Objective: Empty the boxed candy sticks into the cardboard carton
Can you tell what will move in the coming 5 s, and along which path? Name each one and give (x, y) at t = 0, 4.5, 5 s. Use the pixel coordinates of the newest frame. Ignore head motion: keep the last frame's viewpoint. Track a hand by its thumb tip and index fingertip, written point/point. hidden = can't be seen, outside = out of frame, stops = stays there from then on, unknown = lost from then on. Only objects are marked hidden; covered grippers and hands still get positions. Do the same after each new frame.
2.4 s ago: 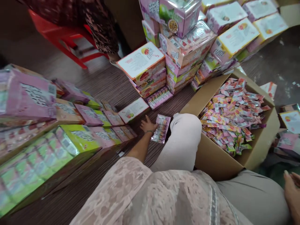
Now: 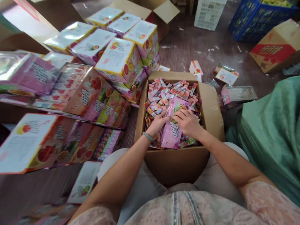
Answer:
small pink passion fruit candy box: (173, 124) (175, 93) (231, 90)
right hand: (174, 122)/(174, 119) (195, 95)/(194, 95) (248, 67)/(247, 74)

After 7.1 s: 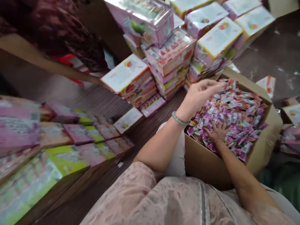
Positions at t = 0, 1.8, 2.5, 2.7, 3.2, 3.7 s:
small white-backed passion fruit candy box: (128, 120) (128, 120) (128, 120) (128, 120) (124, 121) (133, 126)
left hand: (225, 86)/(219, 91) (205, 149)/(219, 139) (196, 127)/(197, 120) (139, 105)/(132, 100) (145, 114)/(134, 109) (141, 132)/(140, 117)
right hand: (205, 128)/(211, 122) (190, 171)/(188, 173) (208, 140)/(214, 134) stops

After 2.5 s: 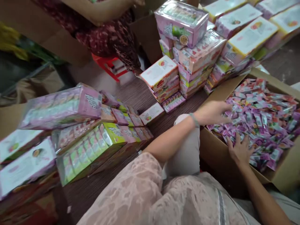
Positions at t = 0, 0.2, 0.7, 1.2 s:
left hand: (221, 119)/(222, 113) (167, 97)/(162, 92) (167, 109)/(157, 104) (161, 124)/(162, 111)

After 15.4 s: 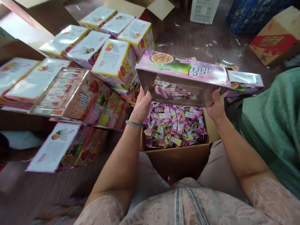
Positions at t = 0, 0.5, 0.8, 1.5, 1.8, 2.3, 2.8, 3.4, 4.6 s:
large purple candy box with clear lid: (183, 78) (80, 49) (49, 58) (70, 56) (55, 59) (22, 57) (11, 67) (35, 76) (143, 90)
left hand: (150, 91)/(155, 80) (60, 86)/(91, 85) (32, 94)/(77, 92) (54, 94)/(90, 96) (46, 97)/(83, 98) (29, 105)/(72, 105) (17, 116)/(62, 107) (37, 106)/(66, 101) (123, 94)/(124, 90)
right hand: (214, 92)/(206, 80) (160, 91)/(163, 76) (170, 114)/(172, 104) (175, 112)/(178, 101) (148, 118)/(156, 104) (146, 126)/(154, 113) (136, 88)/(140, 82) (147, 97)/(147, 93) (191, 92)/(190, 82)

